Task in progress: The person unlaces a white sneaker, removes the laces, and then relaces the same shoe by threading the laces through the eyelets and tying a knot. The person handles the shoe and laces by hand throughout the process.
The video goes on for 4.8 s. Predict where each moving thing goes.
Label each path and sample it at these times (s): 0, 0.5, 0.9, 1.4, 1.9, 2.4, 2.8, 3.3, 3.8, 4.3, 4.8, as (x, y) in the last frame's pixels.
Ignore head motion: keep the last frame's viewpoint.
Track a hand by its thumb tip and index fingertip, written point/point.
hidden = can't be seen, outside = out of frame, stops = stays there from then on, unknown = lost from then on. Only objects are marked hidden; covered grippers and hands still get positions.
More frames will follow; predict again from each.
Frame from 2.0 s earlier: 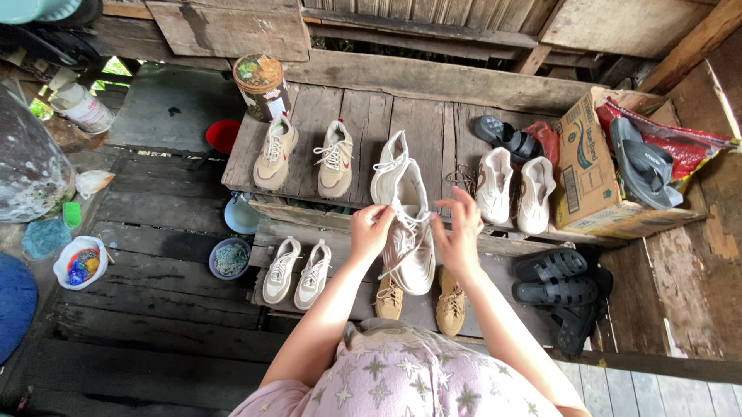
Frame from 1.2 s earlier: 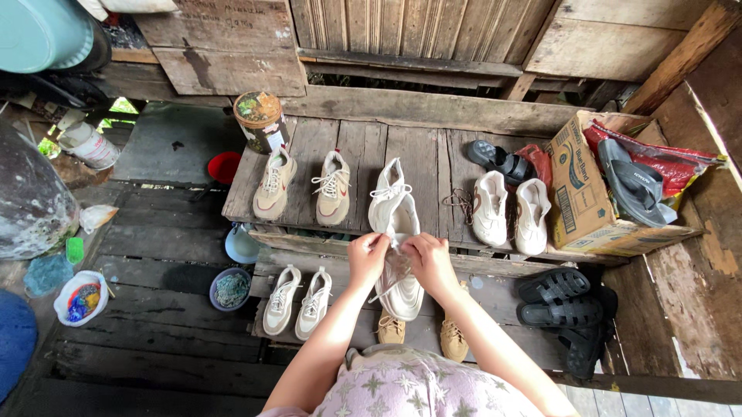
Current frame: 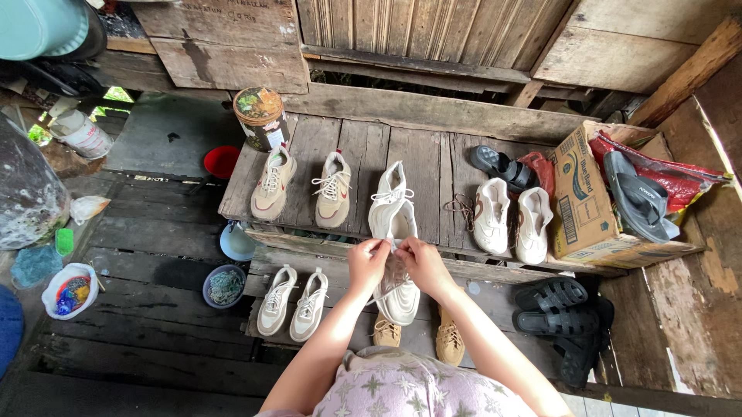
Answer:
white sneaker: (398, 266) (394, 266) (401, 269) (394, 272) (400, 273) (402, 263) (415, 250) (425, 243) (421, 251) (424, 251) (417, 252)
white shoelace: (395, 257) (403, 257) (408, 263) (403, 270) (410, 276) (410, 276) (410, 276) (429, 268) (422, 268) (428, 271) (413, 256)
left hand: (389, 240)/(388, 245) (385, 239)/(384, 243) (397, 245)/(397, 247) (389, 246)/(387, 244) (397, 254)/(395, 251) (378, 242)/(377, 242) (399, 239)/(388, 219) (426, 262)/(423, 265) (422, 258)/(419, 246) (424, 260)/(421, 267) (372, 228)/(385, 232)
right hand: (398, 251)/(403, 250) (450, 264)/(449, 269) (436, 249)/(445, 255) (448, 251)/(443, 259) (419, 249)/(429, 262) (435, 253)/(430, 252) (441, 246)/(437, 247) (440, 247)/(436, 245) (442, 248)/(438, 248) (439, 248)/(436, 248) (445, 246)/(442, 247)

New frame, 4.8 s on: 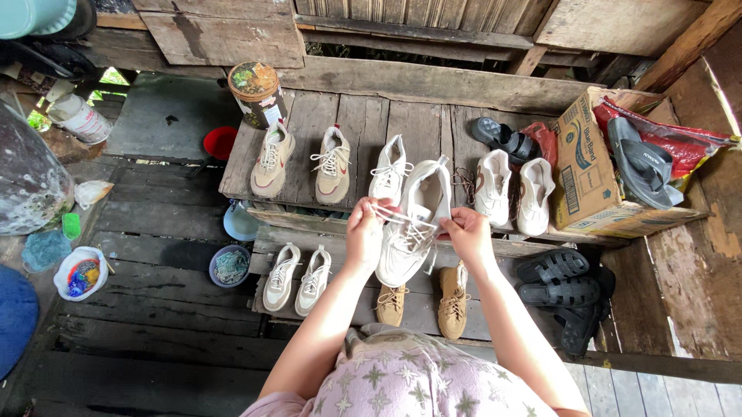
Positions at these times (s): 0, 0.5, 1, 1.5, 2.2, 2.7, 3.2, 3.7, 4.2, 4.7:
white sneaker: (414, 226) (421, 222) (417, 226) (433, 226) (414, 243) stops
white shoelace: (406, 227) (424, 239) (413, 229) (423, 238) (408, 237) (416, 238) (409, 240) (416, 238) (410, 237) (415, 233)
left hand: (367, 202)/(380, 205) (425, 235)/(421, 236) (399, 216)/(398, 221) (400, 213)/(388, 196) (401, 222)/(396, 229) stops
right hand: (441, 218)/(438, 220) (439, 220)/(436, 220) (445, 216)/(443, 216) (459, 219)/(458, 216) (416, 238)/(419, 233) (429, 237)/(433, 237) (418, 236)/(415, 235) (448, 230)/(445, 237) (411, 232)/(410, 231) (441, 218)/(438, 205)

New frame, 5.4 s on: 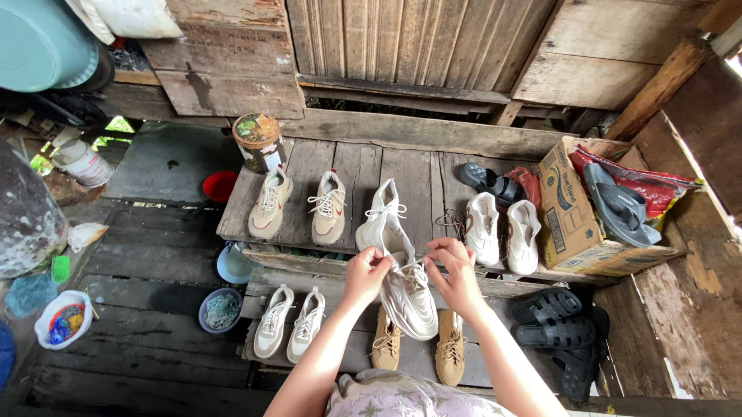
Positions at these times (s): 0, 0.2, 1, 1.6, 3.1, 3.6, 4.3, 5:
white sneaker: (406, 280) (412, 280) (407, 284) (400, 270) (416, 265) (413, 266) (405, 269) (377, 265)
white shoelace: (413, 271) (417, 269) (404, 283) (404, 283) (420, 275) (407, 274) (391, 267) (376, 279)
left hand: (389, 258)/(385, 264) (394, 257)/(388, 264) (398, 264)/(390, 269) (382, 244)/(376, 248) (417, 268)/(420, 270) (395, 237)/(403, 242) (366, 237)/(377, 239) (366, 258)/(358, 261)
right hand: (427, 263)/(428, 259) (433, 258)/(435, 258) (418, 265)/(429, 269) (430, 252)/(426, 259) (433, 253)/(429, 261) (437, 253)/(435, 259) (430, 256)/(430, 263) (401, 255)/(403, 264)

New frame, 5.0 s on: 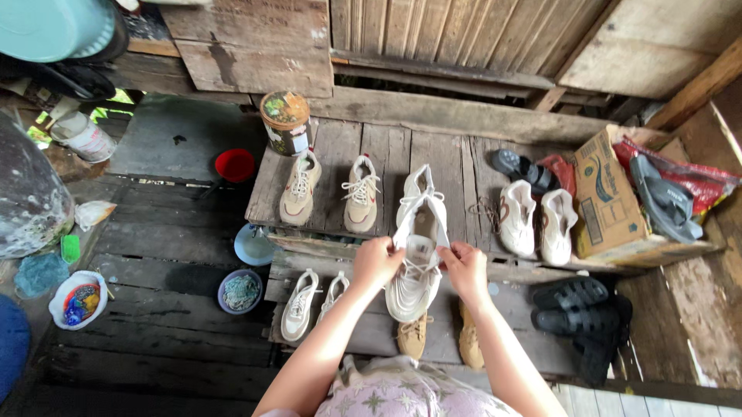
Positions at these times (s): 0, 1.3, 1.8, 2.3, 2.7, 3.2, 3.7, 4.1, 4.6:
white sneaker: (416, 258) (446, 249) (443, 250) (447, 257) (451, 259) (450, 262) (441, 260) (449, 260) (448, 256)
white shoelace: (415, 272) (447, 248) (447, 247) (447, 260) (467, 251) (445, 264) (466, 263) (449, 263) (447, 259)
left hand: (405, 251)/(395, 254) (428, 243)/(423, 247) (429, 241)/(422, 250) (435, 246)/(427, 257) (437, 249)/(429, 260) (437, 250)/(428, 261) (424, 249)/(413, 260) (437, 247)/(426, 257) (439, 243)/(431, 250)
right hand: (441, 248)/(442, 257) (471, 248)/(474, 240) (470, 231)/(472, 228) (455, 256)/(457, 247) (496, 229)/(500, 224) (455, 264)/(455, 257) (514, 236)/(511, 230) (454, 267)/(455, 257) (463, 250)/(456, 247)

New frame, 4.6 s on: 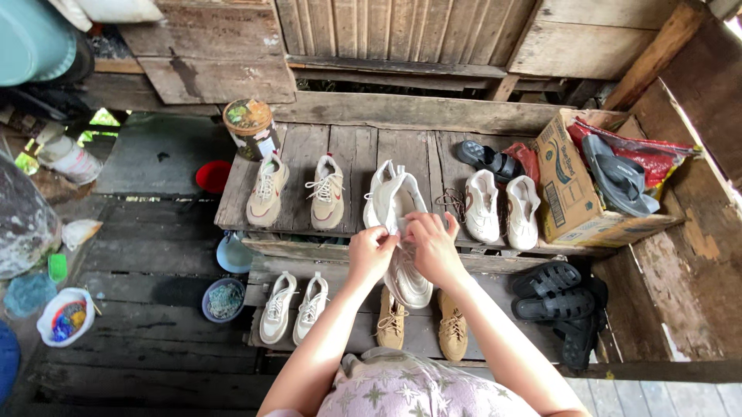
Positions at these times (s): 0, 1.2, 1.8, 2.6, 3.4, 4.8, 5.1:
white sneaker: (406, 246) (403, 248) (416, 247) (414, 244) (420, 251) (415, 250) (436, 251)
white shoelace: (405, 248) (407, 260) (426, 257) (420, 254) (420, 256) (406, 253) (404, 253)
left hand: (397, 233)/(390, 241) (383, 236)/(379, 242) (425, 256)/(422, 254) (419, 250)/(419, 226) (408, 231)/(417, 236) (372, 217)/(379, 226) (350, 206)/(355, 217)
right hand: (419, 238)/(412, 235) (430, 233)/(437, 239) (434, 240)/(441, 247) (433, 238)/(435, 246) (443, 241)/(446, 248) (443, 239)/(443, 245) (460, 240)/(465, 248)

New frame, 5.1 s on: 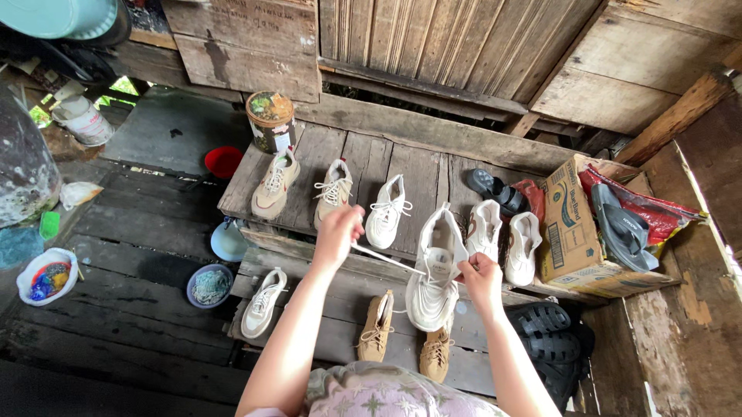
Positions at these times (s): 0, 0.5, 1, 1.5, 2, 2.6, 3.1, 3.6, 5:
white sneaker: (435, 271) (424, 271) (411, 262) (411, 262) (405, 262) (406, 265) (400, 256) (402, 262) (395, 258)
white shoelace: (403, 266) (423, 287) (403, 274) (403, 273) (401, 277) (400, 274) (401, 270) (409, 268) (424, 257)
left hand: (359, 211)/(362, 223) (418, 263)/(405, 269) (398, 254)/(393, 263) (397, 257)/(391, 266) (392, 256)/(384, 261) (392, 256)/(387, 262) (384, 252)/(379, 259) (385, 251)/(382, 257) (383, 252)/(381, 253)
right hand: (460, 263)/(463, 273) (448, 262)/(451, 267) (409, 276)/(408, 269) (411, 274)/(410, 272) (404, 281)/(413, 281) (406, 279)/(408, 274) (420, 276)/(415, 283) (435, 265)/(427, 268) (478, 231)/(474, 230)

